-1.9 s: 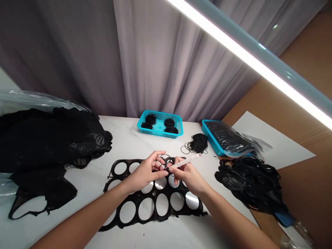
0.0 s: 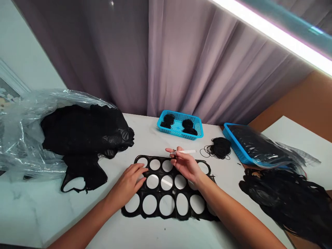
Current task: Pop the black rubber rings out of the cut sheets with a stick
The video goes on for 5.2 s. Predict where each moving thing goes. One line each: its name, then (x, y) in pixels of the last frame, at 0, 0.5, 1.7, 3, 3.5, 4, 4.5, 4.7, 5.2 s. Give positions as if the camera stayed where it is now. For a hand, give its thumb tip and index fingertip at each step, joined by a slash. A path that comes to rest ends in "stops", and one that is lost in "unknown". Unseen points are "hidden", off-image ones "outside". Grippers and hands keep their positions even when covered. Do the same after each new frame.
white pen-like stick: (185, 152) (165, 161) (164, 146) (171, 137) (166, 161) (171, 170) (163, 180) (164, 179) (166, 186)
black rubber sheet with round holes: (167, 185) (167, 185) (167, 185) (167, 185) (168, 188) (173, 186) stops
small bunch of black rubber rings: (175, 157) (162, 156) (156, 149) (162, 138) (154, 172) (163, 169) (156, 176) (156, 176) (161, 166)
left hand: (144, 177)/(149, 171) (149, 186)/(154, 173) (147, 185)/(146, 169) (142, 184)/(142, 175) (151, 172)/(152, 158) (146, 199)/(152, 191) (147, 209)/(152, 195) stops
right hand: (174, 153)/(178, 156) (155, 169)/(157, 169) (157, 150)/(160, 151) (160, 138)/(164, 141) (154, 169)/(161, 168) (158, 178)/(163, 179) (154, 188)/(156, 191) (154, 188)/(156, 190) (161, 177)/(159, 180)

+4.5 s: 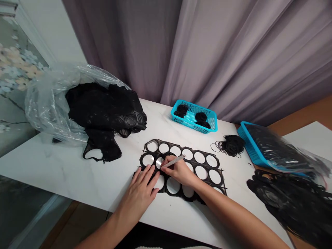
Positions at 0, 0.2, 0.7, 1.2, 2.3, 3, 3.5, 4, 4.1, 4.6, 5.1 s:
white pen-like stick: (173, 163) (174, 162) (174, 168) (159, 156) (179, 134) (185, 180) (180, 177) (172, 185) (172, 185) (187, 152) (158, 177)
small bunch of black rubber rings: (166, 158) (166, 158) (172, 150) (151, 157) (170, 130) (171, 190) (172, 168) (162, 176) (162, 176) (184, 145) (145, 177)
left hand: (155, 184)/(160, 174) (155, 185)/(160, 174) (156, 185)/(161, 173) (151, 186)/(151, 172) (150, 185)/(150, 172) (162, 183)/(165, 167) (156, 207)/(157, 190) (153, 208)/(157, 194) (152, 208)/(157, 194) (153, 209)/(158, 194) (143, 207)/(146, 193)
right hand: (163, 168)/(165, 170) (163, 168)/(165, 170) (170, 160)/(168, 162) (150, 163)/(154, 164) (171, 132)/(172, 137) (175, 194)/(178, 188) (166, 183)/(174, 185) (161, 189)/(165, 192) (160, 190)/(164, 193) (179, 148)/(181, 153) (146, 186)/(152, 188)

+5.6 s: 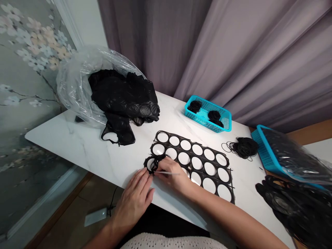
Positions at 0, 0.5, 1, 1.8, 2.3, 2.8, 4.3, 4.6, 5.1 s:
white pen-like stick: (167, 173) (221, 136) (226, 161) (248, 164) (284, 145) (282, 143) (249, 175) (242, 176) (252, 167)
small bunch of black rubber rings: (157, 161) (208, 129) (206, 164) (227, 160) (271, 137) hidden hidden hidden hidden
small bunch of thin black rubber rings: hidden hidden hidden hidden hidden hidden (233, 165) (227, 165) (242, 157)
left hand: (151, 187)/(155, 177) (150, 183)/(154, 176) (205, 177)/(215, 150) (229, 155)/(224, 146) (201, 150)/(205, 144) (189, 146)/(192, 133) (215, 186)/(226, 174) (213, 184)/(224, 173) (211, 184)/(222, 173)
right hand: (156, 175)/(159, 178) (203, 132)/(208, 138) (213, 169)/(214, 168) (237, 165)/(236, 167) (270, 140)/(274, 145) (257, 139)/(263, 144) (234, 170)/(235, 175) (229, 171)/(230, 175) (249, 163)/(244, 162)

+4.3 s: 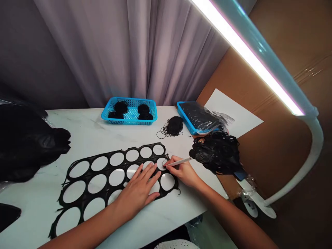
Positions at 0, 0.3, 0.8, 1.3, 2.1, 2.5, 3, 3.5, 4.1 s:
white pen-like stick: (178, 163) (176, 166) (182, 151) (170, 149) (180, 134) (185, 127) (158, 152) (156, 168) (168, 137)
small bunch of thin black rubber rings: (165, 163) (163, 164) (173, 146) (160, 150) (174, 137) (179, 128) (147, 154) (146, 154) (155, 146)
left hand: (159, 194)/(164, 174) (159, 192)/(163, 173) (158, 192)/(162, 174) (157, 175)/(157, 158) (156, 176)/(158, 160) (155, 176)/(157, 159) (146, 177)/(147, 163) (146, 178)/(147, 163) (142, 170)/(139, 148)
right hand: (167, 166)/(170, 170) (165, 169)/(167, 171) (179, 148)/(177, 149) (160, 153)/(161, 155) (178, 132)/(177, 133) (179, 128)/(178, 131) (147, 158)/(150, 160) (147, 165)/(144, 165) (154, 142)/(162, 144)

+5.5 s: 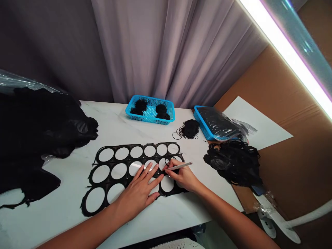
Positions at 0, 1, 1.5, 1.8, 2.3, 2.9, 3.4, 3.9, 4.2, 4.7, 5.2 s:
white pen-like stick: (178, 167) (186, 175) (185, 190) (187, 193) (182, 204) (176, 165) (168, 192) (181, 150) (167, 162) (164, 176) (175, 140)
small bunch of thin black rubber rings: (169, 162) (173, 174) (170, 182) (170, 181) (169, 182) (163, 168) (154, 186) (176, 144) (153, 168) (152, 168) (168, 139)
left hand: (158, 191)/(166, 176) (157, 213)/(168, 198) (157, 210)/(168, 196) (157, 210)/(168, 196) (157, 210)/(167, 197) (147, 214)/(155, 200) (144, 217)/(152, 201) (140, 219)/(150, 204) (147, 197)/(151, 180) (147, 194)/(153, 179) (145, 199)/(150, 182)
right hand: (166, 169)/(171, 172) (172, 180)/(178, 183) (171, 192)/(176, 196) (171, 193)/(177, 197) (170, 198)/(171, 203) (163, 172)/(168, 174) (156, 196)/(162, 198) (175, 149)/(175, 152) (154, 170)/(159, 172) (154, 177)/(157, 180) (171, 138)/(170, 140)

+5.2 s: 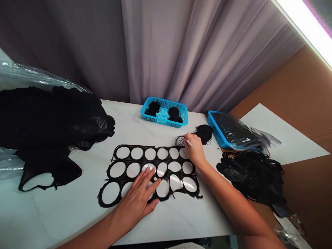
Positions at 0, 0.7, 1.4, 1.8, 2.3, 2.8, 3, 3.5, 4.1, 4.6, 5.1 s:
white pen-like stick: (188, 143) (174, 154) (184, 146) (180, 155) (177, 153) (171, 171) (189, 132) (165, 144) (161, 154) (155, 171) (164, 145)
small bunch of thin black rubber rings: (181, 141) (163, 152) (163, 152) (165, 156) (169, 148) (164, 153) (186, 132) (155, 151) (153, 152) (149, 154) (152, 152)
left hand: (156, 198)/(162, 182) (159, 178)/(162, 163) (164, 153)/(167, 139) (158, 149)/(161, 137) (158, 176)/(163, 163) (158, 176)/(162, 164) (158, 175)/(163, 163) (147, 177)/(149, 163) (147, 177)/(150, 164) (147, 178)/(150, 163) (142, 183)/(145, 172)
right hand: (184, 141)/(183, 143) (164, 158)/(168, 161) (167, 152)/(171, 154) (176, 160)/(177, 158) (164, 158)/(169, 160) (164, 162)/(165, 165) (186, 133)/(187, 137) (152, 150)/(157, 151) (150, 159)/(155, 161) (154, 159)/(152, 162) (151, 153)/(158, 153)

